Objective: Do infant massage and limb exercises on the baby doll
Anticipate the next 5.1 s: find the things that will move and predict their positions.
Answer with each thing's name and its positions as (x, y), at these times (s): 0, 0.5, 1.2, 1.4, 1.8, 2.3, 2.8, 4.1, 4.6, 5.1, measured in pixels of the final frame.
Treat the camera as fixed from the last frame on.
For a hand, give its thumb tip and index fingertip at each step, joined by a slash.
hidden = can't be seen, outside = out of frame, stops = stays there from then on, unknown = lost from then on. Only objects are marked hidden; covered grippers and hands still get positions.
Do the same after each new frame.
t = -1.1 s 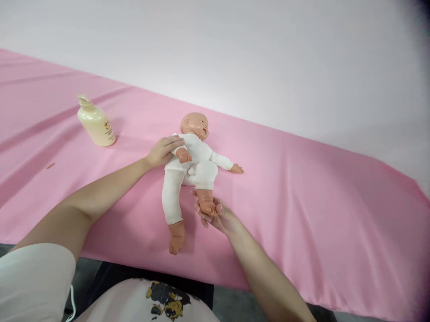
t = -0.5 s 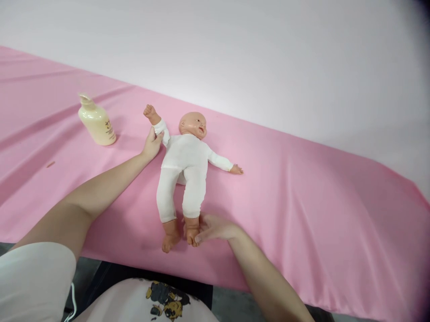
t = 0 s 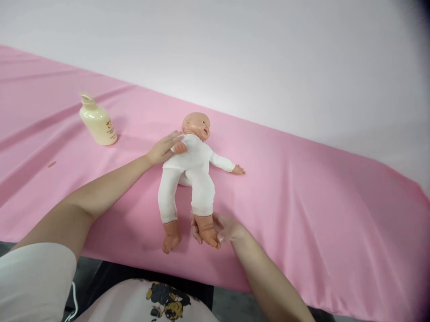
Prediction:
left hand: (176, 150)/(183, 138) (181, 158)/(189, 154) (166, 133)/(165, 126) (170, 138)/(165, 127) (178, 149)/(182, 138) (179, 152)/(187, 148) (175, 142)/(172, 131) (183, 156)/(189, 153) (170, 138)/(170, 127) (167, 136)/(166, 119)
right hand: (221, 247)/(193, 225) (212, 200)/(195, 204) (209, 237)/(199, 233) (209, 238)/(198, 235) (226, 201)/(206, 205) (215, 192)/(202, 196) (221, 230)/(192, 219) (220, 198)/(204, 201) (228, 241)/(190, 219) (242, 251)/(200, 226)

